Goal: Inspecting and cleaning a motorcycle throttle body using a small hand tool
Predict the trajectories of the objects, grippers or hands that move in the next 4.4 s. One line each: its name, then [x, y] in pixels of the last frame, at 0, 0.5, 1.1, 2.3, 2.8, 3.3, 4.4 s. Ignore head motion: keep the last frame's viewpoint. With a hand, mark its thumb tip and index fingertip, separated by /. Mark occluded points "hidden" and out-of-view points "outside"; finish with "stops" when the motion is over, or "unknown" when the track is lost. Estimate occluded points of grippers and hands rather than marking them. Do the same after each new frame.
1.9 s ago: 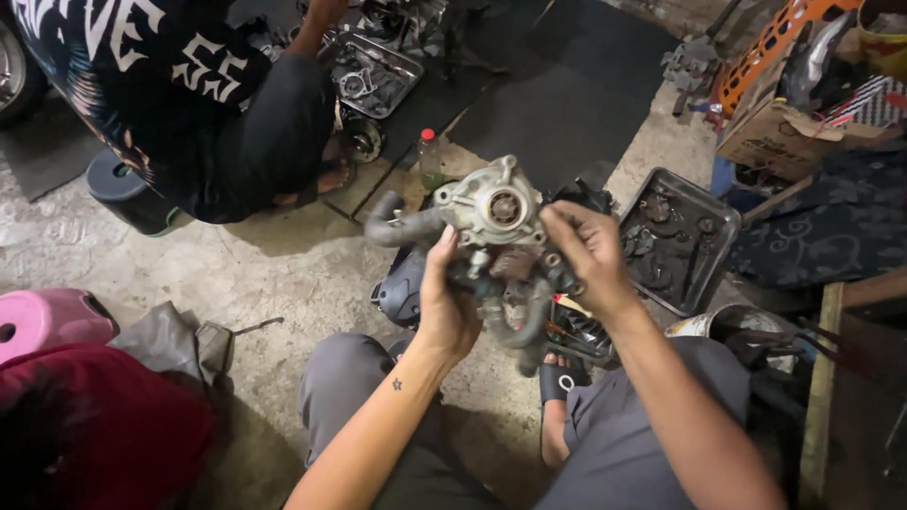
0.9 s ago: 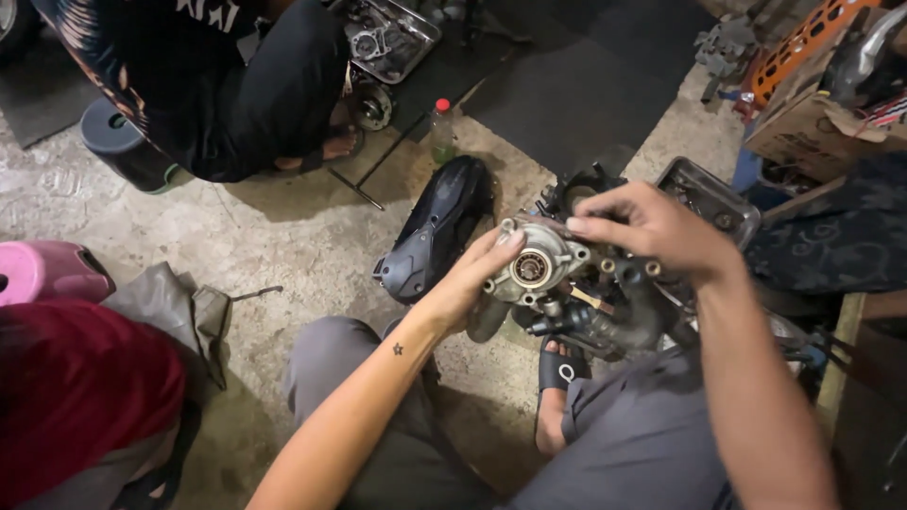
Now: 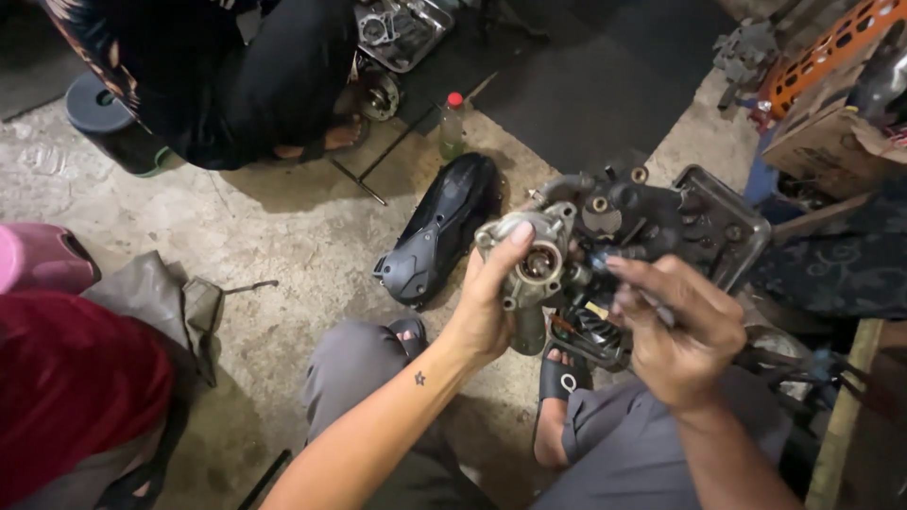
small folded piece of sandpaper: [638, 290] [593, 277] [586, 267] [581, 265] [581, 263] [579, 262] [590, 254]
left hand: [529, 234]/[554, 225] [517, 233]/[537, 211] [527, 232]/[530, 200] [534, 236]/[550, 229] [532, 230]/[544, 232] [529, 229]/[540, 234] [536, 239]/[538, 208]
right hand: [619, 291]/[618, 264] [589, 278]/[596, 270] [574, 265]/[573, 250] [573, 263]/[572, 255] [571, 264]/[570, 257] [575, 258]/[576, 254] [583, 263]/[588, 235]

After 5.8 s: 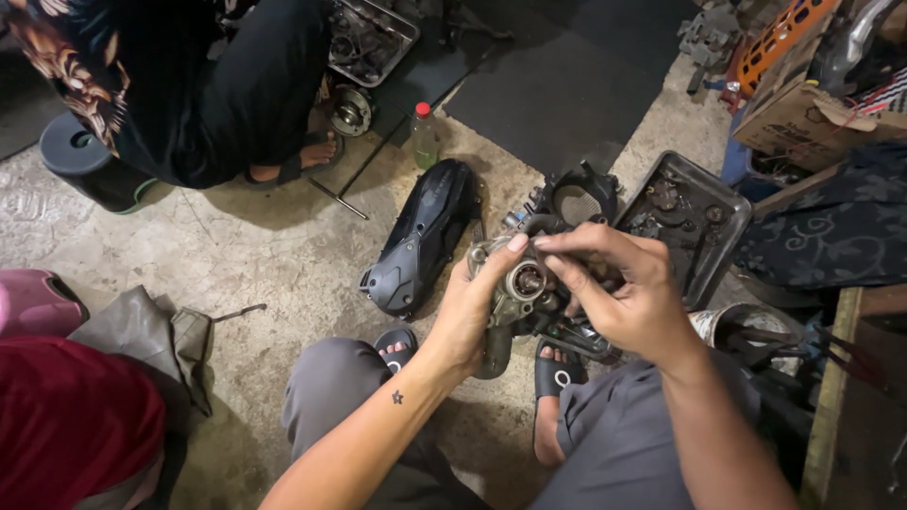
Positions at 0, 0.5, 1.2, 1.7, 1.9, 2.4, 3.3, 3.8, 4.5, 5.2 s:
metal throttle body assembly with hoses: [530, 264] [528, 260] [513, 250] stops
small folded piece of sandpaper: [556, 252] [555, 249] [580, 261] [559, 266] [543, 270] [550, 257] [548, 250] [552, 254] [549, 248] [546, 246]
left hand: [530, 235]/[537, 245] [529, 236]/[535, 250] [495, 224]/[510, 231] [487, 236]/[497, 210] [499, 235]/[506, 196] [504, 232]/[511, 198] [509, 228]/[519, 221] [510, 230]/[518, 226] [510, 231]/[518, 237] [509, 230]/[516, 234]
right hand: [551, 255]/[541, 244] [550, 253]/[539, 240] [566, 254]/[567, 242] [547, 274]/[557, 246] [545, 274]/[550, 260] [548, 263]/[562, 239] [546, 256]/[555, 240] [540, 260]/[549, 247] [546, 249]/[552, 239] [541, 249]/[547, 240]

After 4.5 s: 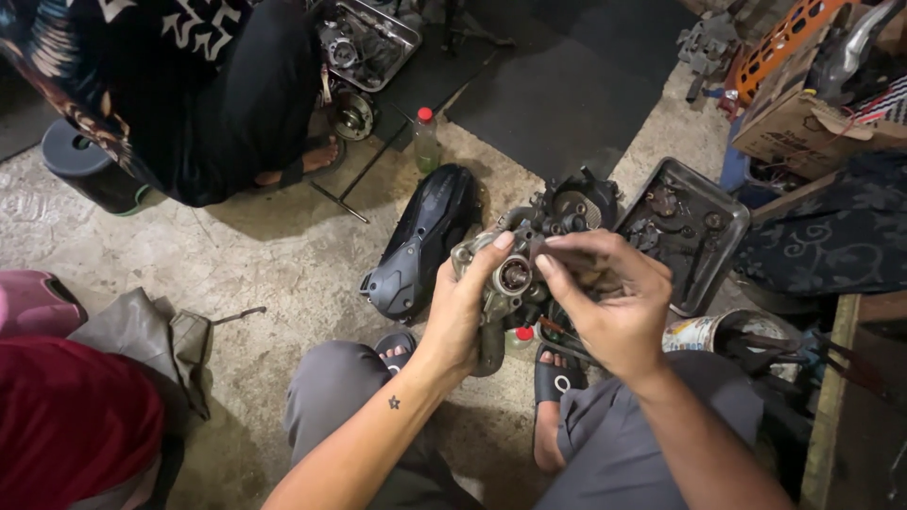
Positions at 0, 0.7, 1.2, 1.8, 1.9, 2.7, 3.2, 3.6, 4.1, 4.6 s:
metal throttle body assembly with hoses: [522, 259] [520, 259] [519, 257] [509, 256] [508, 256] [502, 252] [505, 249] [504, 250] [507, 252] [512, 254]
small folded piece of sandpaper: [553, 254] [550, 252] [548, 248] [574, 267] [570, 270] [546, 291] stops
left hand: [515, 237]/[522, 242] [513, 235]/[520, 239] [511, 233]/[518, 237] [478, 229]/[500, 208] [480, 235]/[498, 210] [487, 244]/[497, 200] [484, 247]/[480, 207] [484, 244]/[499, 203] [491, 247]/[505, 206] [498, 246]/[515, 208]
right hand: [550, 255]/[556, 245] [545, 255]/[551, 246] [547, 250]/[552, 238] [572, 265]/[568, 256] [550, 277]/[562, 264] [528, 292]/[536, 277] [528, 291]/[534, 279] [530, 290]/[534, 276] stops

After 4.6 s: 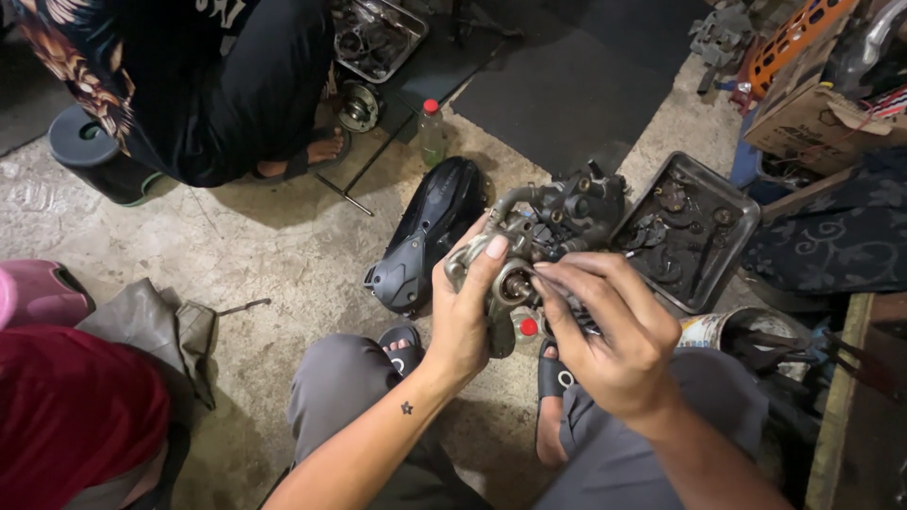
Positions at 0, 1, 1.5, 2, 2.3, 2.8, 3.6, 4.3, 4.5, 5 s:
metal throttle body assembly with hoses: [519, 248] [527, 265] [528, 268] [524, 253] [515, 250] [509, 248] [512, 248] [507, 247] stops
small folded piece of sandpaper: [554, 285] [551, 280] [554, 272] [571, 265] [557, 283] [546, 295] [546, 296] [541, 299] [539, 299] [523, 306]
left hand: [504, 240]/[522, 202] [524, 245]/[544, 242] [531, 248]/[546, 248] [499, 235]/[521, 241] [486, 238]/[512, 232] [495, 246]/[505, 203] [493, 249]/[500, 204] [485, 252]/[495, 197] [486, 250]/[500, 206] [477, 245]/[493, 204]
right hand: [539, 280]/[542, 268] [561, 274]/[548, 261] [567, 277]/[539, 271] [561, 277]/[570, 257] [538, 291]/[552, 279] [531, 293]/[541, 287] [532, 292]/[542, 288] [530, 301]/[541, 293] [530, 297]/[539, 296] [517, 310]/[527, 285]

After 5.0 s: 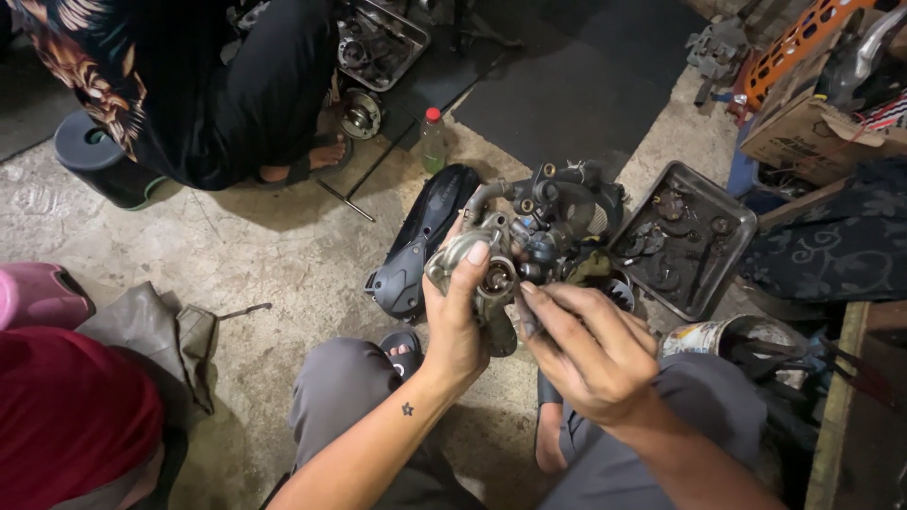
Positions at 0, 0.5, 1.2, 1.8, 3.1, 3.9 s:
small folded piece of sandpaper: [526, 309] [527, 304] [532, 306] [540, 298] [554, 295] [517, 318]
left hand: [482, 249]/[497, 210] [486, 245]/[497, 200] [492, 246]/[508, 229] [506, 247]/[520, 213] [494, 237]/[502, 203] [497, 238]/[504, 216]
right hand: [520, 313]/[530, 289] [538, 304]/[529, 277] [536, 305]/[533, 277] [554, 296]/[539, 269] [550, 286]/[543, 275] [527, 326]/[516, 302]

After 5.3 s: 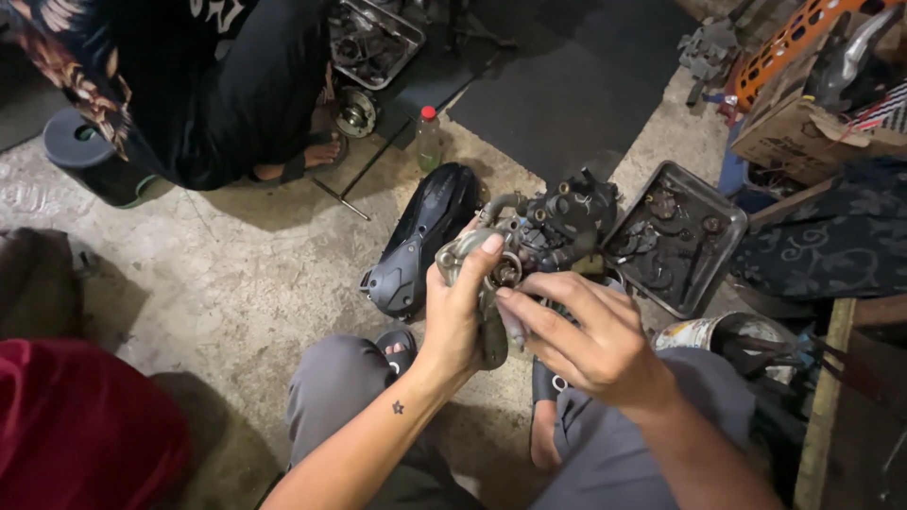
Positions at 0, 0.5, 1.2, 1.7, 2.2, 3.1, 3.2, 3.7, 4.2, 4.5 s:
small folded piece of sandpaper: [512, 320] [519, 317] [527, 312] [526, 313] [524, 315] [517, 316] [520, 316] [520, 315] [514, 314] [543, 302]
left hand: [498, 248]/[495, 220] [502, 242]/[502, 215] [501, 239]/[508, 222] [500, 242]/[504, 222] [502, 239]/[506, 225] [502, 254]/[498, 232] [505, 247]/[499, 223] [499, 251]/[496, 228] [506, 253]/[510, 251] [501, 235]/[509, 229]
right hand: [521, 320]/[508, 299] [530, 324]/[515, 301] [539, 314]/[523, 295] [532, 322]/[522, 297] [531, 327]/[520, 300] [508, 324]/[506, 298] [509, 325]/[510, 298] [510, 318]/[510, 296] [510, 315]/[504, 297] [542, 302]/[535, 286]

